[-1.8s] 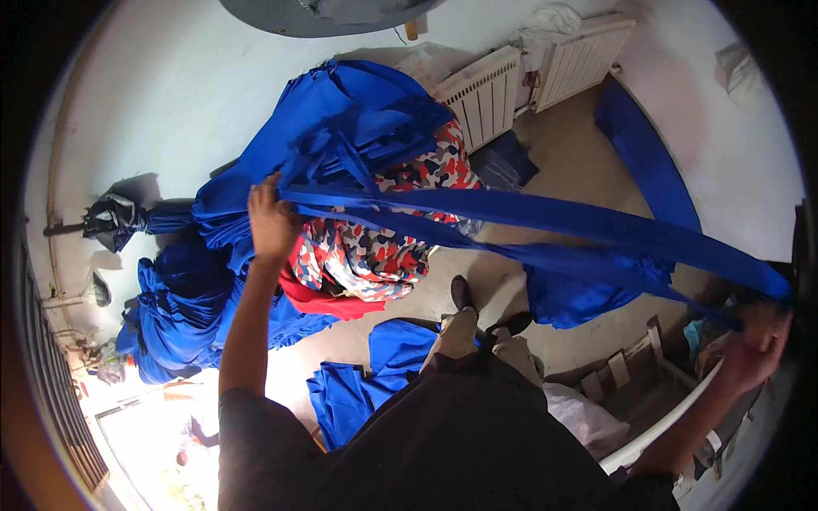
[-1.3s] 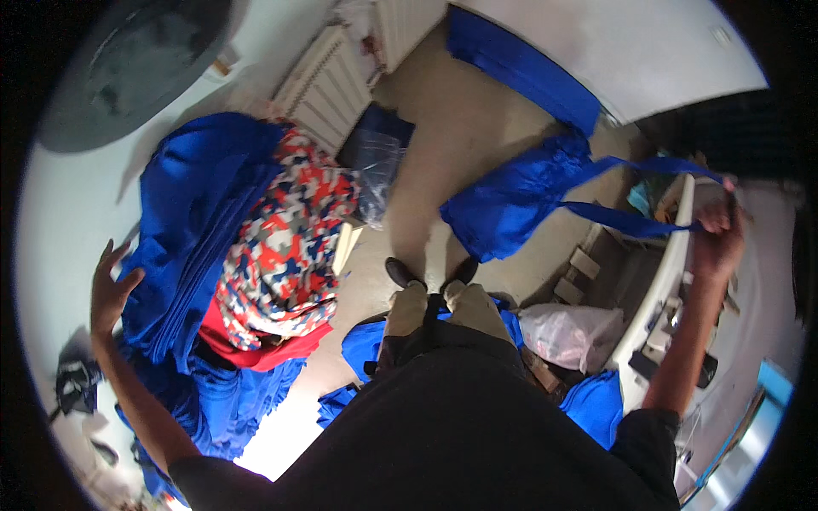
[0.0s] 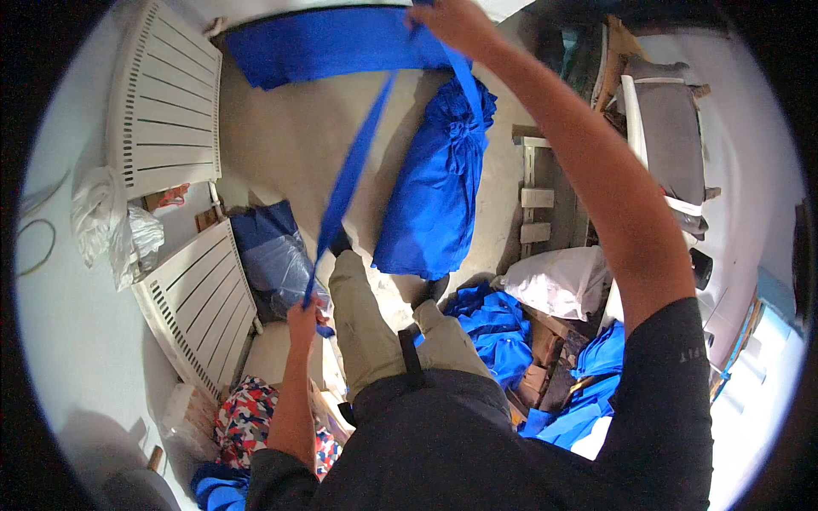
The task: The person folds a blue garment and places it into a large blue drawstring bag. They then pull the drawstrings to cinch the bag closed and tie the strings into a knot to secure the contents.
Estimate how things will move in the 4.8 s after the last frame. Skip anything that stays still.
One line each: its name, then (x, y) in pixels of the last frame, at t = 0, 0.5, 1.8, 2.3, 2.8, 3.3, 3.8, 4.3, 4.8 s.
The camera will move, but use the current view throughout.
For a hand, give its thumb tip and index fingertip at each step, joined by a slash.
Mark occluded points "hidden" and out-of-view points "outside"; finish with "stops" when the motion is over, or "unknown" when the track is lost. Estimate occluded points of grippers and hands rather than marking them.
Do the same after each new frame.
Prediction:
long blue fabric strip: (371, 125) (365, 93) (342, 174) (396, 251) (386, 162) (471, 217) (464, 234) (483, 210) (455, 186)
rolled blue fabric bundle: (435, 185) (435, 185) (422, 224) (399, 207) (409, 216) (421, 201) stops
left hand: (318, 289)/(325, 300) (311, 271)/(306, 273) (335, 313)/(329, 319) (433, 292)/(426, 300) (467, 294)/(461, 295) (428, 172)/(428, 172) (358, 147)/(359, 149) (369, 136)/(370, 145) (470, 205)/(469, 198)
right hand: (433, 20)/(431, 17) (423, 60)/(419, 74) (443, 241)/(441, 240) (419, 233)/(422, 247) (435, 259)/(439, 255) (477, 231)/(472, 237) (493, 223)/(488, 227) (525, 192)/(518, 192) (440, 198)/(442, 185)

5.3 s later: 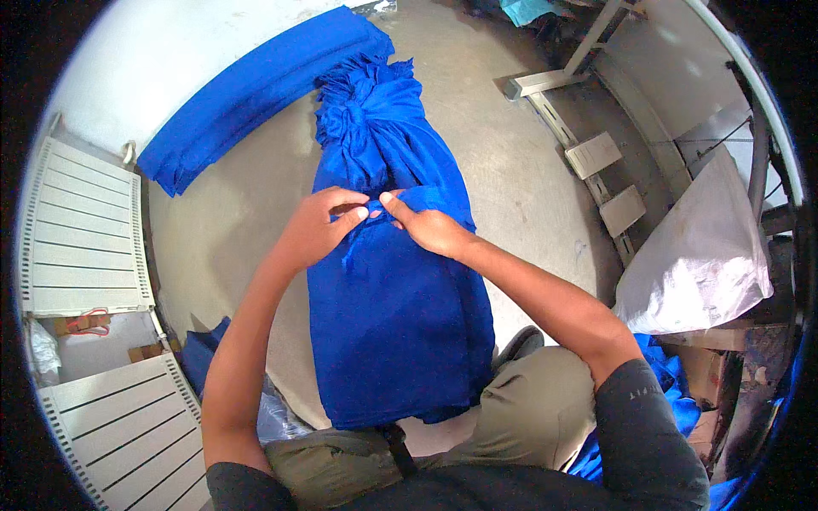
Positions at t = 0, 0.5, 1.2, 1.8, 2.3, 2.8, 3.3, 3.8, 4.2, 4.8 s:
long blue fabric strip: (377, 204) (385, 212) (429, 203) (431, 204) (370, 200) (373, 215) (341, 243) (385, 219) (380, 210) (371, 209)
rolled blue fabric bundle: (396, 249) (396, 249) (396, 249) (396, 249) (396, 249) (396, 249) (373, 243) (401, 226) (394, 243) (394, 243)
left hand: (364, 207)/(365, 192) (366, 197)/(370, 199) (381, 223)/(381, 202) (374, 215)/(373, 200) (337, 223)/(315, 221) (284, 184)/(298, 205) (284, 207)/(273, 204) (307, 161)/(314, 174) (384, 158)/(371, 175) (365, 146)/(364, 177)
right hand: (384, 198)/(385, 220) (387, 198)/(388, 215) (390, 200)/(390, 206) (387, 203)/(388, 202) (396, 195)/(412, 196) (412, 183)/(409, 214) (323, 241)/(341, 267) (477, 170)/(474, 210) (349, 136)/(374, 149) (374, 208)/(370, 208)

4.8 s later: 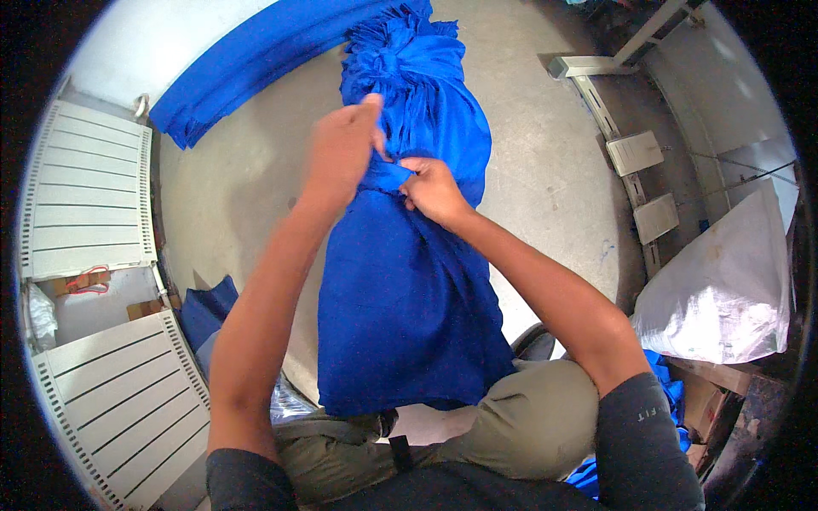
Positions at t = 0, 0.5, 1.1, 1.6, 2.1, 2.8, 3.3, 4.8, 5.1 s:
long blue fabric strip: (387, 176) (420, 168) (408, 190) (409, 167) (409, 162) (404, 197) (437, 218) hidden hidden
rolled blue fabric bundle: (406, 224) (406, 224) (406, 224) (406, 224) (406, 224) (406, 224) (429, 211) (593, 418) (621, 491)
left hand: (386, 103)/(381, 139) (389, 166)/(387, 167) (397, 185)/(392, 180) (389, 179)/(390, 173) (392, 163)/(391, 161) (400, 201)/(406, 212) (388, 201)/(390, 209) (319, 391)/(275, 390) outside
right hand: (391, 175)/(386, 173) (394, 171)/(393, 194) (400, 197)/(401, 193) (402, 175)/(411, 176) (409, 186)/(417, 172) (485, 236)/(499, 247) (599, 466)/(602, 469) unknown

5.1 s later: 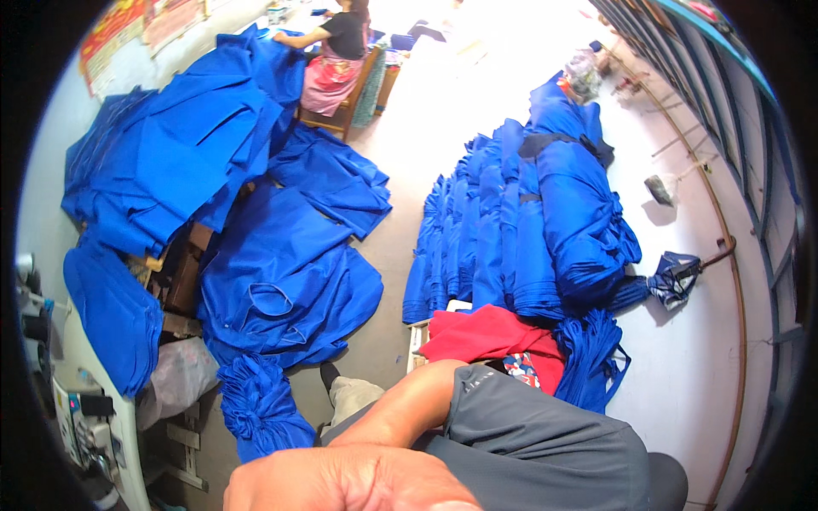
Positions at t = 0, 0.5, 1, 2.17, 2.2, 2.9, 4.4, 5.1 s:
long blue fabric strip: hidden hidden (224, 447) (320, 444) (322, 444) hidden (336, 392) (367, 404)
rolled blue fabric bundle: (266, 415) (247, 386) (245, 417) (186, 334) (193, 332) (281, 250) (270, 252) (316, 270)
left hand: (297, 460)/(298, 466) (280, 435)/(280, 440) (242, 443)/(242, 446) (307, 437)/(306, 415) (310, 436)/(310, 414) (340, 399)/(350, 381) (319, 386)/(323, 379) (351, 397)/(353, 396)

